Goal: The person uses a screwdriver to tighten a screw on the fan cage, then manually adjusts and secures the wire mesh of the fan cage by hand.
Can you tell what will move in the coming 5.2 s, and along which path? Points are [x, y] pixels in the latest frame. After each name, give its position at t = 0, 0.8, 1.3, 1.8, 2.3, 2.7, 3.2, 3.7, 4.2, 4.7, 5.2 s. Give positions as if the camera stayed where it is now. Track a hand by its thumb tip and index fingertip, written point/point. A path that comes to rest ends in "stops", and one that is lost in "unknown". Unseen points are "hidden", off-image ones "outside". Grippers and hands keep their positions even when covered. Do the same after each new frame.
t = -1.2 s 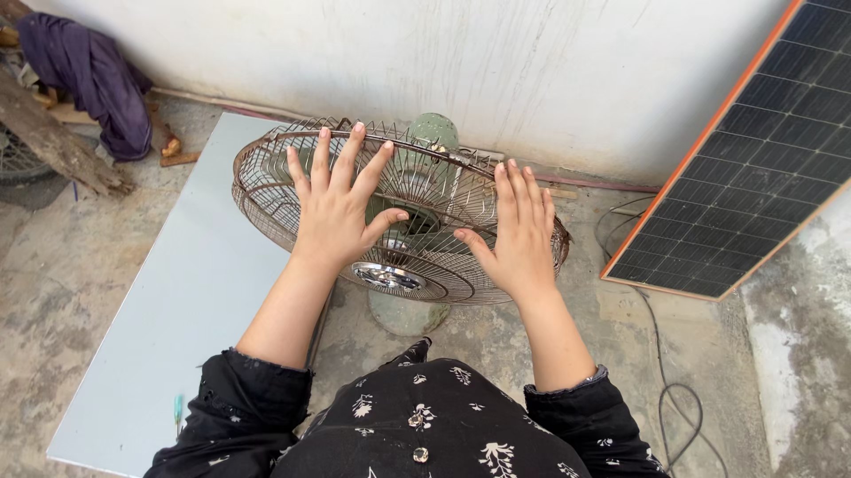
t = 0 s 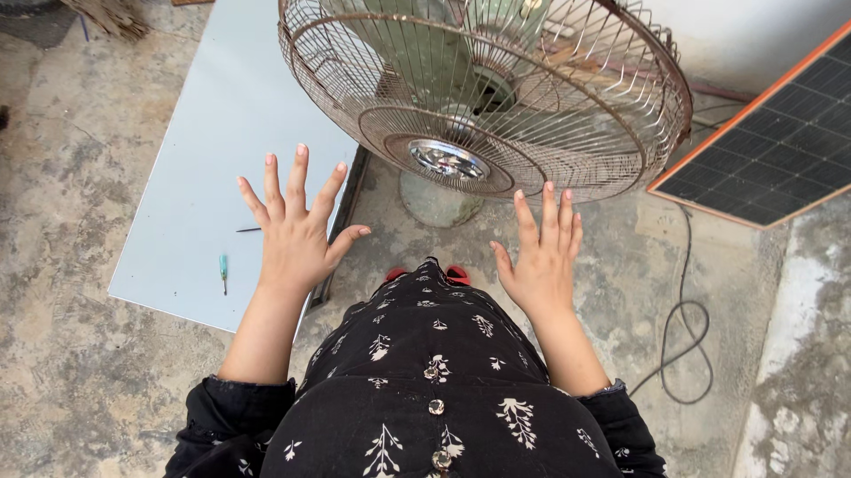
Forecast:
green-handled screwdriver: [250, 230] [250, 230] [250, 230] [250, 230] [250, 230] [250, 230] [250, 230] [250, 230] [250, 230] [192, 308] [201, 293]
small light-blue tester screwdriver: [223, 274] [223, 274] [223, 274] [223, 274] [223, 274] [223, 274] [223, 274] [223, 274] [223, 274] [205, 341] [231, 313]
left hand: [371, 228]/[342, 168] [367, 223]/[338, 158] [365, 219]/[325, 141] [343, 242]/[283, 185] [242, 333]/[206, 320] outside outside [133, 476]/[104, 472] [192, 369]/[158, 361] [202, 345]/[192, 327] [245, 321]/[258, 301]
right hand: [494, 242]/[520, 193] [511, 225]/[547, 171] [551, 212]/[615, 155] [558, 222]/[614, 166] [497, 272]/[518, 232] [369, 355]/[350, 327] [235, 412]/[214, 404] [222, 372]/[208, 362] [250, 317]/[232, 301] [262, 302]/[249, 285] [265, 297]/[259, 274]

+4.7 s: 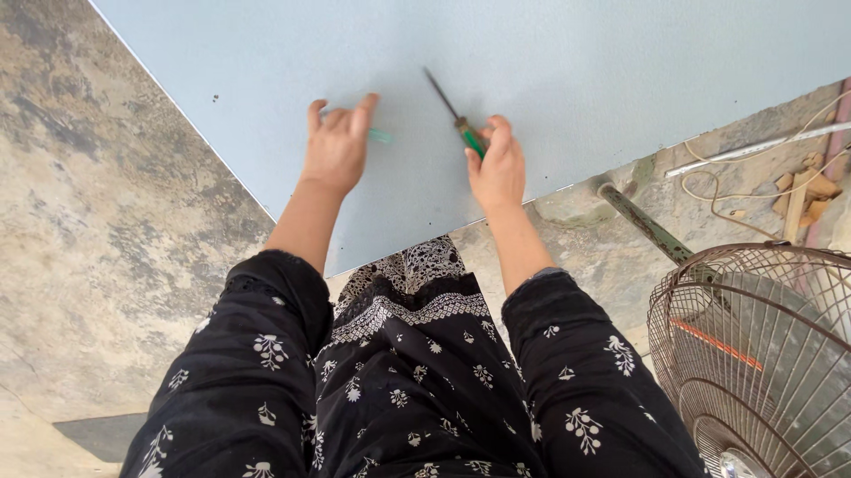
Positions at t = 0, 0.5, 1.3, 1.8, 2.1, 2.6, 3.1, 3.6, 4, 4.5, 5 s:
green-handled screwdriver: [459, 119] [484, 115] outside stops
small light-blue tester screwdriver: [370, 135] [420, 120] outside stops
green pedestal fan with rusty wire cage: [771, 378] [771, 378] [771, 378] [771, 378] [771, 378] [771, 378] outside hidden hidden hidden hidden
left hand: [353, 129]/[371, 94] [429, 153]/[476, 153] [402, 415]/[381, 391] unknown
right hand: [471, 151]/[493, 119] [484, 152]/[523, 122] [696, 386]/[830, 372] outside unknown

